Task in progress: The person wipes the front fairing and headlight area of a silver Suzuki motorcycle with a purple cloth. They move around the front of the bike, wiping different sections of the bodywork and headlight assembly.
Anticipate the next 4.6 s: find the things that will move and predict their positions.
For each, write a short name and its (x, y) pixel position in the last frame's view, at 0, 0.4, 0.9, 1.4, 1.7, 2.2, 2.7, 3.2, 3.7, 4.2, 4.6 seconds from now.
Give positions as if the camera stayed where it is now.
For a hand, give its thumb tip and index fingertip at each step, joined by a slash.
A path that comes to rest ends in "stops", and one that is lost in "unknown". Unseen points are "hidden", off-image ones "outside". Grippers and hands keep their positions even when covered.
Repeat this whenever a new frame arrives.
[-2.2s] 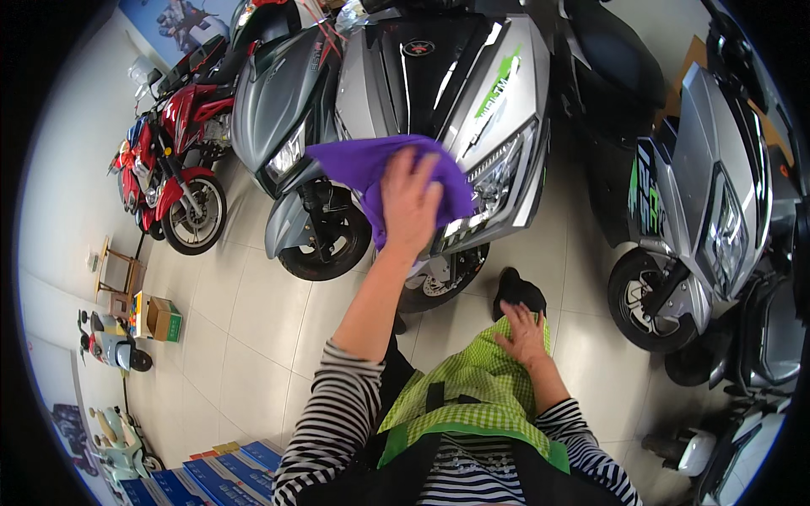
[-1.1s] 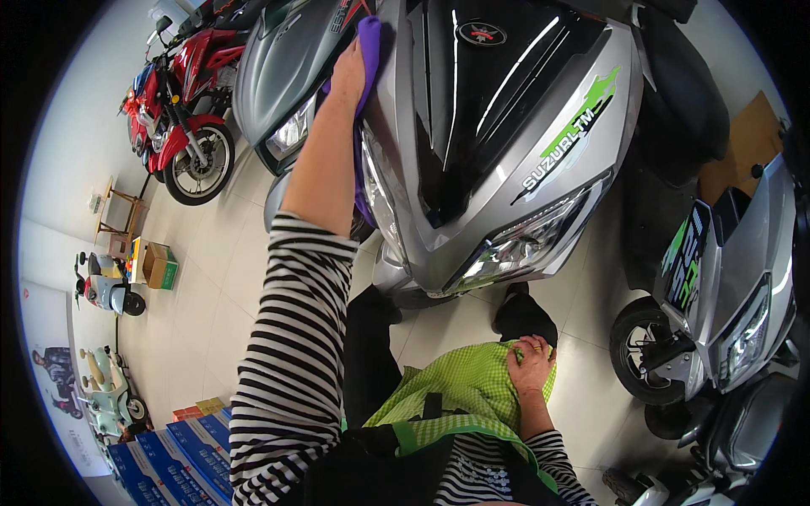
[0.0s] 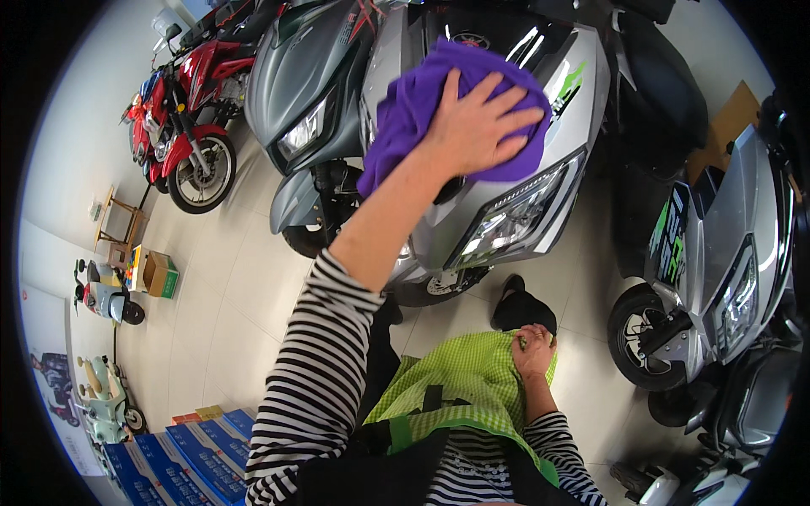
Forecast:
purple cloth: (449, 108) (434, 33) (419, 16) (468, 35) (485, 51) (504, 96) (479, 125) (388, 154) (464, 345) (454, 332) (502, 297)
left hand: (518, 139)/(537, 112) (461, 12)/outside (424, 2)/outside (569, 34)/(555, 21) (605, 60)/(594, 52) (584, 167)/(593, 141) (494, 123)/(498, 90) (400, 149)/(379, 128) (461, 318)/(463, 317) (444, 331)/(445, 313) (400, 324)/(390, 296)
right hand: (516, 340)/(518, 338) (510, 340)/(512, 337) (510, 337)/(512, 335) (508, 336)/(510, 334) (512, 337)/(513, 336) (510, 336)/(511, 334) (513, 333)/(513, 333) (511, 329)/(512, 327) (492, 347)/(493, 322) (453, 362)/(454, 335) (506, 281)/(509, 249)

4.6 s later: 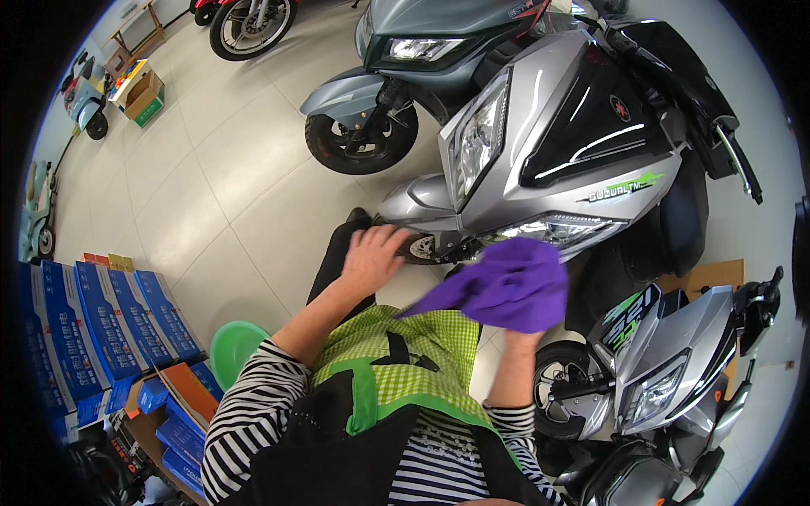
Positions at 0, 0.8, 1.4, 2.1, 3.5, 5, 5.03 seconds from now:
purple cloth: (513, 285) (582, 87) (530, 96) (481, 200) (587, 104) (578, 91) (579, 92)
left hand: (397, 261)/(404, 232) (365, 264)/(364, 245) stops
right hand: (526, 274)/(535, 252) (563, 82)/(573, 57) (486, 95)/(493, 91) (446, 202)/(449, 188) (597, 94)/(606, 82) (567, 57)/(587, 46) (570, 57)/(590, 47)

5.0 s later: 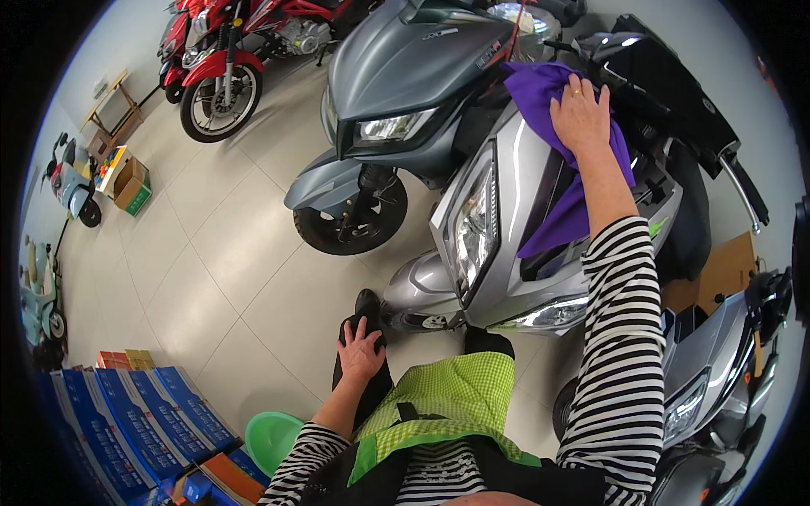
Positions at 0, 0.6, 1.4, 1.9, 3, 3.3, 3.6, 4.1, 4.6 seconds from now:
purple cloth: (567, 142) (585, 176) (442, 348) (459, 393) (463, 381) (447, 375) (494, 243) (544, 132) (608, 182)
left hand: (383, 352)/(380, 334) (381, 351)/(377, 334) (385, 361)/(380, 336) (431, 406)/(436, 405) (443, 392)/(442, 359) (433, 367)/(441, 346) (478, 252)/(481, 220) (565, 105)/(537, 86) (653, 204)/(670, 192)
right hand: (552, 104)/(570, 85) (599, 167)/(616, 152) (426, 358)/(422, 353) (494, 380)/(480, 372) (457, 390)/(449, 376) (451, 406)/(446, 378) (467, 397)/(478, 379) (482, 396)/(488, 386) (485, 395)/(490, 386)

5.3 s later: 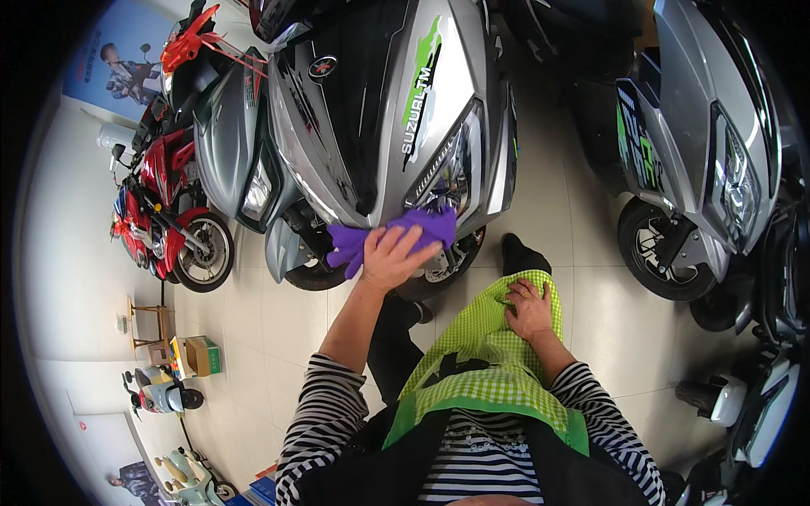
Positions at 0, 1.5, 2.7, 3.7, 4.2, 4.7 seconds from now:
purple cloth: (395, 237) (393, 259) (457, 340) (425, 365) (424, 355) (448, 325)
left hand: (424, 247)/(438, 241) (418, 272)/(432, 267) (435, 342)/(443, 337) (414, 367)/(413, 339) (387, 373)/(405, 367) (429, 374)/(425, 364)
right hand: (508, 310)/(509, 298) (514, 306)/(512, 293) (467, 308)/(458, 312) (441, 344)/(430, 341) (452, 311)/(445, 295) (472, 273)/(455, 279)

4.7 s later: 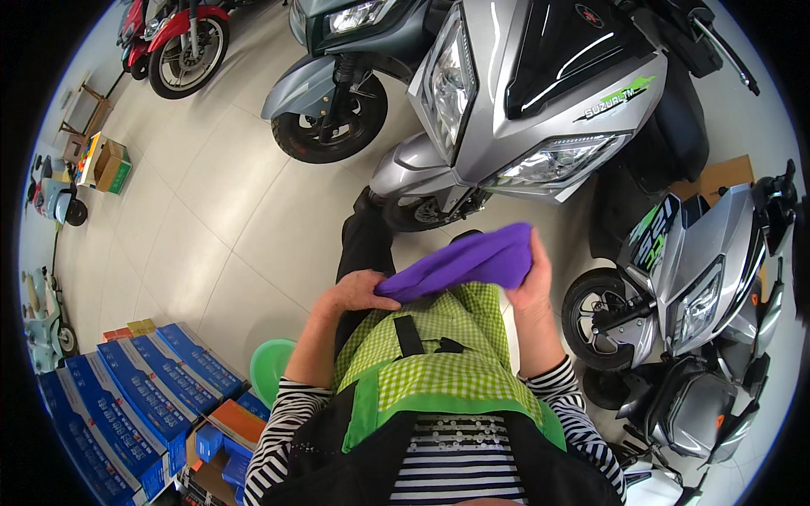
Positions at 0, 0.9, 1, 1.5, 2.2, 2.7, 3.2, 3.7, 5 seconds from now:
purple cloth: (462, 263) (465, 208) (463, 209) (443, 214) (460, 228) (490, 195) (465, 166) (481, 77) (567, 131)
left hand: (396, 303)/(389, 290) (432, 270)/(444, 268) (424, 267)/(436, 266) (400, 253)/(410, 252) (394, 254)/(408, 248) (401, 257)/(416, 254) (409, 253)/(424, 244) (396, 244)/(408, 225) (406, 237)/(415, 223)
right hand: (532, 232)/(512, 227) (509, 146)/(526, 127) (506, 149)/(522, 128) (489, 167)/(496, 144) (527, 210)/(508, 174) (574, 162)/(585, 148) (475, 116)/(491, 80) outside (618, 59)/(641, 48)

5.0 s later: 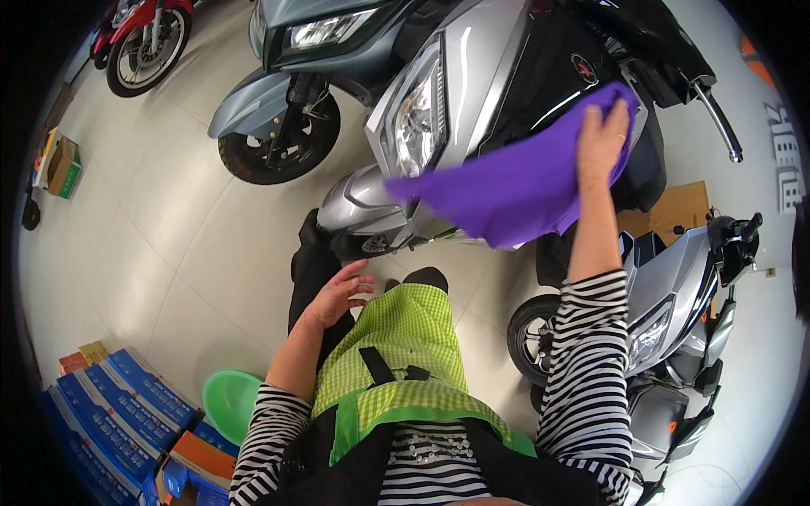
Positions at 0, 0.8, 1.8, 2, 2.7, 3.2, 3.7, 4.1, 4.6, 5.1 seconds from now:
purple cloth: (532, 177) (505, 93) (552, 159) (561, 161) (502, 230) (556, 187) (550, 153) (520, 202) (496, 238) (542, 204)
left hand: (357, 280)/(365, 262) (354, 275)/(361, 260) (335, 294)/(337, 280) (320, 295)/(317, 273) (311, 282)/(309, 262) stops
right hand: (598, 109)/(624, 99) (466, 13)/outside (524, 118)/(537, 78) (593, 96)/(620, 82) (505, 204)/(547, 206) (534, 144)/(561, 116) (630, 93)/(631, 93) (613, 164)/(608, 149) (540, 217)/(530, 207) (509, 162)/(543, 141)

